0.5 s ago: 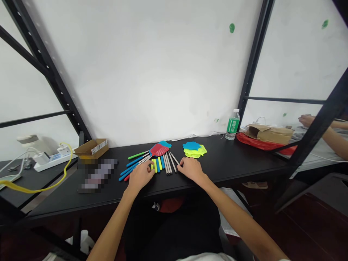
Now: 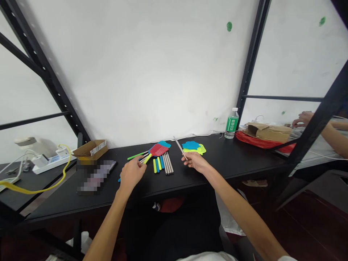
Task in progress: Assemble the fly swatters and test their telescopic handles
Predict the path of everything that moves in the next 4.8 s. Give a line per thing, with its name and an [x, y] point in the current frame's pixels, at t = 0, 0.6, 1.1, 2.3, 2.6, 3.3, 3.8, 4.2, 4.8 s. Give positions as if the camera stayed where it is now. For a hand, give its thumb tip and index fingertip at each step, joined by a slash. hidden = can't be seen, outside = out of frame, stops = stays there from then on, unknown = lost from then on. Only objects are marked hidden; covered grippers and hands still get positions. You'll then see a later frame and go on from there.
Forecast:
yellow swatter handle grip: [147, 159] [162, 157] [166, 160] [171, 161] [169, 161] [163, 157] stops
telescopic metal rod: [181, 149] [190, 147] [189, 147] [189, 146] [188, 148] [181, 147] stops
left hand: [143, 165]/[144, 157] [155, 162]/[158, 159] [158, 162]/[164, 160] [166, 167]/[170, 163] [165, 167]/[168, 164] [158, 161]/[161, 161] stops
right hand: [183, 153]/[183, 156] [183, 148]/[184, 150] [182, 148]/[182, 151] [178, 153]/[180, 153] [176, 155]/[177, 155] [189, 143]/[187, 143] [191, 142]/[190, 143] [190, 143]/[190, 144] [189, 144]/[189, 147]

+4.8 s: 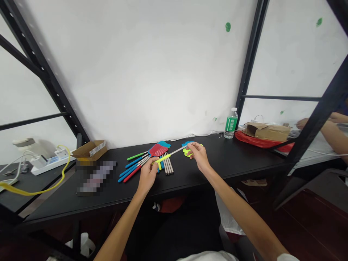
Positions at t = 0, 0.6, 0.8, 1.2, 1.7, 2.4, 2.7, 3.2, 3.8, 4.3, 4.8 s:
yellow swatter handle grip: [163, 159] [158, 162] stops
yellow mesh swatter head: [200, 149] [200, 149] [200, 149] [200, 149] [195, 152] [196, 147] [199, 147] [192, 158] [190, 158] [199, 146] [201, 145]
right hand: [189, 144]/[188, 147] [185, 148]/[188, 153] [185, 149]/[188, 154] [184, 149]/[186, 155] [198, 155]/[200, 151] [207, 149]/[204, 146] [210, 142]/[207, 137] [195, 149]/[193, 147] [198, 160]/[198, 159] [203, 142]/[202, 141] [203, 139]/[200, 138]

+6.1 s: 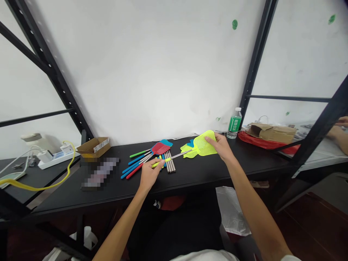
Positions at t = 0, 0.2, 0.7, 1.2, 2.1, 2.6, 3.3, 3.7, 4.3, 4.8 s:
yellow swatter handle grip: [160, 162] [160, 162] [160, 163] [160, 162] [160, 162] [160, 162] [161, 161] [131, 158] [133, 165] [132, 167]
telescopic metal rod: [180, 154] [180, 154] [180, 155] [180, 154] [179, 154] [179, 154] [180, 154] [145, 148] [147, 154] [147, 156]
yellow mesh swatter head: [205, 143] [205, 143] [205, 144] [203, 144] [202, 145] [201, 145] [202, 145] [160, 137] [161, 145] [162, 145]
left hand: [164, 162]/[165, 161] [164, 162]/[165, 161] [164, 162]/[165, 161] [164, 162]/[165, 162] [164, 162]/[164, 162] [164, 162]/[164, 163] [164, 161]/[164, 162] [135, 153]/[134, 157] [138, 162]/[134, 165] [160, 164]/[159, 163]
right hand: [206, 138]/[204, 136] [206, 138]/[204, 137] [204, 139]/[203, 137] [203, 139]/[202, 138] [202, 140]/[200, 138] [201, 141]/[200, 139] [202, 140]/[200, 138] [202, 140]/[201, 138] [198, 144]/[196, 141] [187, 153]/[185, 154]

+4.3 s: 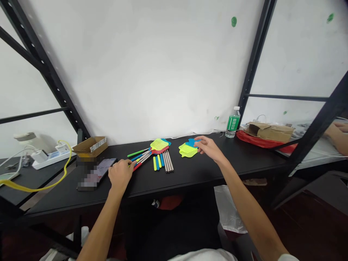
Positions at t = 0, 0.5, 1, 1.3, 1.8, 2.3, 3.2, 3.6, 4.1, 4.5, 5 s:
yellow swatter handle grip: [155, 164] [155, 164] [155, 163] [155, 164] [155, 164] [152, 164] [162, 163] [163, 162] [164, 161] [169, 164] [164, 166]
telescopic metal rod: [170, 160] [170, 160] [169, 160] [170, 159] [177, 159] [176, 158] [185, 146] [184, 149] [184, 147] [184, 146] [181, 151]
left hand: [135, 162]/[131, 165] [157, 164]/[157, 163] [160, 169]/[158, 163] [160, 170]/[159, 164] [159, 170]/[158, 165] [151, 169]/[153, 165] [155, 155]/[159, 155] [156, 155]/[160, 154] [157, 156]/[161, 155] [171, 165]/[173, 165] [170, 164]/[171, 170]
right hand: [195, 144]/[194, 141] [185, 152]/[183, 153] [174, 167]/[172, 166] [173, 167]/[172, 165] [179, 167]/[176, 162] [179, 159]/[177, 154] [180, 149]/[179, 150] [176, 152]/[176, 153] [177, 150]/[179, 152] [177, 151]/[178, 153] [172, 159]/[171, 159]

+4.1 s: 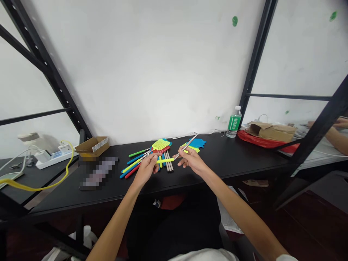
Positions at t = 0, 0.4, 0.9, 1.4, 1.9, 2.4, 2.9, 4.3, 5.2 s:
telescopic metal rod: [185, 146] [186, 146] [183, 150] [180, 152] [180, 150] [180, 150] [178, 151] [174, 155] [174, 154]
left hand: [158, 155]/[162, 155] [172, 165]/[174, 165] [171, 164]/[172, 170] [170, 164]/[172, 169] [170, 164]/[172, 168] stops
right hand: [179, 150]/[180, 152] [178, 151]/[179, 152] [173, 159]/[172, 158] [192, 140]/[191, 137] [192, 141]/[190, 137] [191, 143]/[190, 139] [190, 144]/[189, 139] [185, 150]/[182, 147] [186, 157]/[186, 150]

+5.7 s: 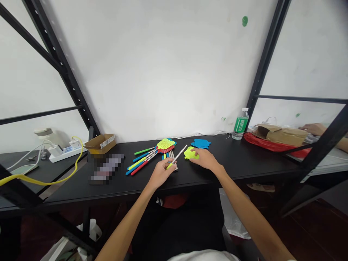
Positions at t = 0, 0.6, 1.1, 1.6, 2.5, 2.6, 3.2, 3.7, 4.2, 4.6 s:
yellow mesh swatter head: [192, 153] [194, 153] [199, 142] [202, 137] [205, 143] [205, 143] [201, 134] stops
right hand: [191, 159]/[192, 151] [193, 159]/[199, 147] [200, 143]/[199, 139] [205, 140]/[207, 131] [209, 138]/[207, 136] [211, 139]/[208, 136] [204, 139]/[206, 136] [204, 141]/[204, 139] stops

